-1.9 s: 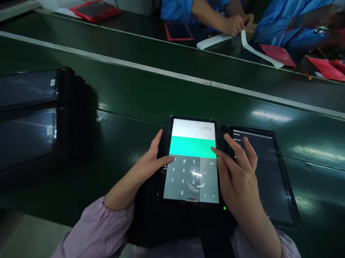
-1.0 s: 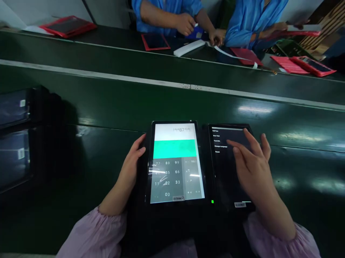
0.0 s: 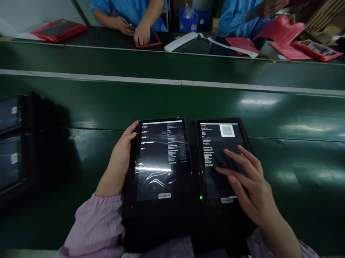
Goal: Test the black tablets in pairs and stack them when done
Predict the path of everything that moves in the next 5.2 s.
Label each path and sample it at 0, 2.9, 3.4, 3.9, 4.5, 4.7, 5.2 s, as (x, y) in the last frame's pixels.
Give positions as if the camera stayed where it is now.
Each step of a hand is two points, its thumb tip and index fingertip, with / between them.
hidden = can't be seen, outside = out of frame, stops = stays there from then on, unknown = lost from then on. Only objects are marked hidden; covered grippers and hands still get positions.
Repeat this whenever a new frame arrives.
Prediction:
blue pen: hidden hidden hidden outside outside (240, 257) outside

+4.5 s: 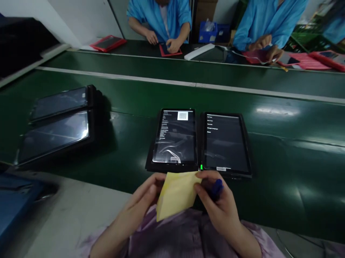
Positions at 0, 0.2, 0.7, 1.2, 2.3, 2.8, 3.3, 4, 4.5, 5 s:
yellow sticker sheet: (178, 193) (185, 194) (194, 178) (194, 184) (163, 196) (160, 194) (154, 188) (153, 194) stops
blue pen: (216, 188) (219, 177) (216, 171) (212, 197) (193, 148) (204, 175) (214, 140) (197, 147) stops
blue pen cap: hidden hidden hidden hidden hidden (181, 171) (179, 185) hidden hidden hidden
small white sticker: hidden hidden hidden (189, 173) (180, 148) stops
left hand: (158, 178)/(171, 183) (175, 180)/(182, 177) (184, 168)/(190, 173) (181, 171)/(186, 177) (177, 168)/(181, 168) (181, 170)/(185, 177) (187, 176)/(176, 197) (189, 186)/(177, 194) (189, 182)/(178, 197) (188, 179)/(177, 195)
right hand: (194, 182)/(193, 180) (201, 174)/(202, 173) (201, 186)/(207, 160) (194, 174)/(188, 172) (184, 148)/(175, 141) (187, 183)/(186, 167) (203, 129)/(201, 147) (180, 143)/(182, 148) stops

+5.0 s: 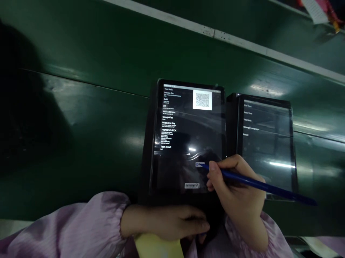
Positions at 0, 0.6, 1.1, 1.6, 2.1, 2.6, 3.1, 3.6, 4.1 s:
yellow sticker sheet: (159, 247) (159, 247) (159, 247) (158, 247) (158, 247) (158, 248) (159, 248) outside outside
blue pen: (258, 185) (256, 184) (258, 184) (260, 186) (260, 186) (263, 185) (264, 186) (275, 228) (264, 243)
blue pen cap: hidden hidden hidden hidden hidden hidden (207, 228) (211, 232) (213, 237)
left hand: (220, 227)/(197, 241) (217, 228)/(198, 240) (214, 229)/(198, 241) (219, 230)/(198, 243) (220, 230)/(198, 242) (222, 225)/(198, 242) (218, 227)/(204, 235) (217, 233)/(212, 243) (228, 246)/(208, 242)
right hand: (208, 159)/(213, 172) (208, 160)/(214, 174) (210, 159)/(217, 174) (210, 159)/(216, 174) (211, 160)/(218, 177) (213, 158)/(218, 174) (213, 158)/(219, 175) (226, 213)/(241, 238) (217, 227)/(228, 245)

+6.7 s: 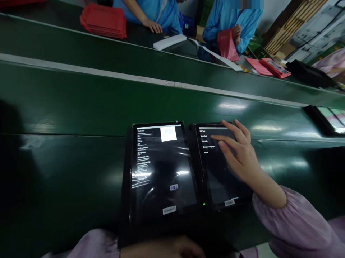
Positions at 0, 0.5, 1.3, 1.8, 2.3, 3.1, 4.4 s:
right hand: (220, 142)/(209, 138) (178, 140)/(175, 132) (181, 229)/(189, 232) (186, 170)/(176, 156) (181, 229)/(177, 227) (190, 202)/(190, 208) (188, 167)/(183, 171)

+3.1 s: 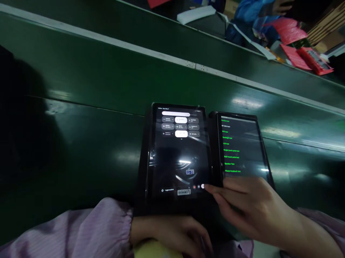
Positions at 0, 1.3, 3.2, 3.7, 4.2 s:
black tray with two tablets: (213, 154) (213, 154) (218, 163) (310, 177) (310, 177)
yellow sticker sheet: (156, 251) (160, 250) (140, 225) (218, 206) (178, 188)
left hand: outside (214, 257)/(209, 255) (146, 162)/(143, 172) (233, 162)/(243, 171) (129, 161)/(144, 170)
right hand: (217, 190)/(208, 195) (212, 155)/(202, 159) (305, 181)/(270, 167) unknown

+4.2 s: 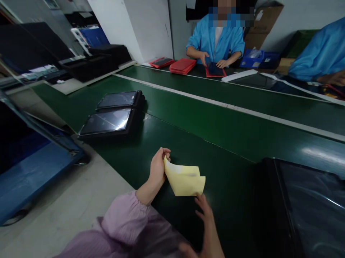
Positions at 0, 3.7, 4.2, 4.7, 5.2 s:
black tray with two tablets: (114, 109) hidden hidden (163, 145) (211, 184)
yellow sticker sheet: (184, 179) (149, 218) hidden hidden hidden

